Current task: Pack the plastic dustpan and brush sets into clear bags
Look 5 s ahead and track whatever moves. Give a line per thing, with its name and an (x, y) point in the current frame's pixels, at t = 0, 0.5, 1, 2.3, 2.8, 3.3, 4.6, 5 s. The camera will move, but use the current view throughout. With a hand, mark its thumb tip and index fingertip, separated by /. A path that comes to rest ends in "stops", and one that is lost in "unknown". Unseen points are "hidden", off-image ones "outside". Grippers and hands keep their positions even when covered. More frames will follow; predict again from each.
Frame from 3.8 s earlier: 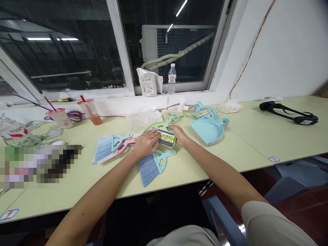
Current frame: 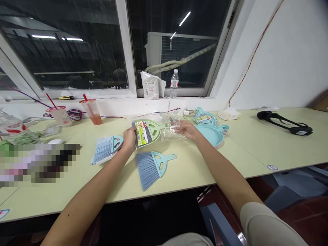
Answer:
green dustpan and brush set: (151, 133) (153, 134) (154, 133) (156, 134) (158, 136) (159, 133) (164, 124) (161, 125)
yellow and white label card: (144, 135) (146, 136) (148, 134) (151, 134) (153, 136) (153, 134) (154, 124) (152, 125)
clear plastic bag: (169, 128) (167, 136) (165, 137) (162, 135) (161, 137) (159, 135) (163, 128) (160, 128)
right hand: (179, 129)/(178, 121) (169, 128)/(166, 126) (170, 129)/(167, 125) (173, 133)/(170, 130) (173, 130)/(178, 133) (174, 125)/(179, 129) (176, 121)/(182, 125) (174, 121)/(180, 125)

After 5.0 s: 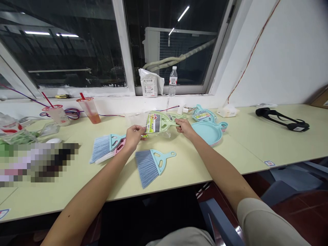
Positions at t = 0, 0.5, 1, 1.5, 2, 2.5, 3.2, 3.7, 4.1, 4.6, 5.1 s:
green dustpan and brush set: (160, 123) (152, 122) (159, 136) (160, 137) (160, 137) (161, 138) (162, 145) (162, 143) (161, 137) (163, 136) (157, 124)
yellow and white label card: (151, 123) (144, 122) (153, 131) (158, 133) (158, 132) (159, 133) (154, 138) (154, 137) (157, 134) (160, 131) (152, 123)
clear plastic bag: (159, 126) (151, 124) (159, 136) (160, 137) (160, 137) (161, 138) (162, 145) (162, 143) (161, 137) (163, 136) (157, 126)
left hand: (146, 128)/(143, 130) (136, 121)/(134, 122) (143, 124)/(143, 125) (146, 126)/(145, 124) (145, 124)/(147, 124) (149, 127)/(148, 131) (152, 132)/(150, 131) (152, 132)/(149, 131) (152, 130)/(148, 130) (152, 130)/(148, 130) (144, 124)/(140, 126)
right hand: (173, 119)/(178, 123) (167, 120)/(171, 125) (169, 120)/(168, 123) (168, 124)/(168, 120) (170, 122)/(173, 122) (168, 126)/(173, 123) (155, 133)/(153, 134) (157, 132)/(156, 132) (164, 126)/(163, 127) (172, 122)/(171, 120) (172, 116)/(170, 123)

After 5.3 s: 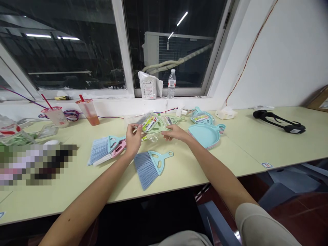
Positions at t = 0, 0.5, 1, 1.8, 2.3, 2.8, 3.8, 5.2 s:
green dustpan and brush set: (154, 124) (162, 124) (164, 127) (163, 127) (164, 127) hidden hidden (171, 120)
yellow and white label card: (149, 123) (157, 124) (159, 127) (159, 127) (160, 127) hidden hidden (170, 120)
clear plastic bag: (154, 126) (161, 126) (163, 129) (162, 129) (163, 129) (163, 131) (162, 132) (171, 120)
left hand: (142, 126)/(140, 127) (148, 131)/(150, 131) (154, 138)/(158, 137) (153, 137)/(157, 136) (154, 136)/(157, 134) (155, 138)/(158, 136) (154, 138)/(156, 138) (146, 119)/(150, 116)
right hand: (161, 133)/(164, 133) (172, 130)/(171, 125) (175, 131)/(172, 126) stops

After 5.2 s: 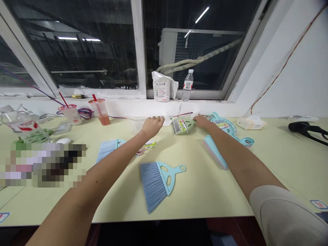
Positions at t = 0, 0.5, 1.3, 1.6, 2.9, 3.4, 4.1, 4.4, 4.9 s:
green dustpan and brush set: (184, 125) (193, 134) stops
yellow and white label card: (182, 125) hidden hidden hidden (187, 133) stops
clear plastic bag: (184, 126) (193, 134) stops
clear plastic bag: (156, 120) (157, 120) (172, 141) (172, 136) (183, 137) (183, 138) (183, 145) (183, 147) (177, 153)
light blue hand brush: (162, 179) (162, 179) (162, 179) (162, 179) (163, 187) (159, 183) (145, 145) (145, 144) (152, 144)
left hand: (157, 123)/(162, 121) (163, 130)/(171, 125) (156, 139)/(158, 133) (158, 141)/(158, 133) (169, 186)/(169, 180) (165, 181)/(169, 178) (155, 149)/(157, 150) (154, 147)/(155, 148) (159, 148)/(161, 150)
right hand: (197, 125)/(193, 122) (181, 115)/(180, 118) (189, 137)/(186, 132) (187, 135)/(181, 132) (190, 137)/(189, 133) (190, 137)/(189, 133) (191, 138)/(188, 134) (190, 139)/(186, 134) (181, 144)/(176, 137)

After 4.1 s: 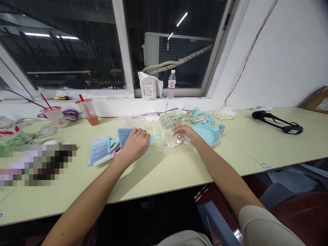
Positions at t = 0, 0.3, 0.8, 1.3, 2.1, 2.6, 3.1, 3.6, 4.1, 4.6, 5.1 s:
clear plastic bag: (170, 136) (170, 137) (165, 142) (167, 139) (165, 138) (163, 137) (157, 135) (159, 140) (173, 131) (168, 132) (169, 129)
light blue hand brush: (136, 137) (136, 137) (142, 137) (151, 135) (156, 133) (157, 136) (157, 135) (164, 136) (177, 128) (171, 129) (171, 126)
yellow and white label card: (141, 139) (141, 139) (141, 139) (141, 139) (141, 139) (141, 139) (141, 139) (141, 139) (141, 139) (145, 139) (148, 139)
left hand: (145, 139)/(147, 141) (144, 138)/(145, 139) (149, 138)/(151, 140) (150, 134)/(149, 131) (146, 129)/(144, 131) (148, 130)/(148, 133) (142, 127)/(140, 128) (135, 127)/(137, 128) (139, 139)/(142, 139) (145, 142)/(147, 143) (144, 134)/(148, 133)
right hand: (176, 128)/(173, 126) (174, 129)/(171, 126) (167, 134)/(163, 129) (169, 133)/(166, 128) (172, 127)/(166, 124) (168, 131)/(165, 125) (172, 132)/(168, 134) (176, 129)/(176, 132) (186, 124)/(187, 125) (182, 126)/(184, 127) (181, 124)/(183, 126)

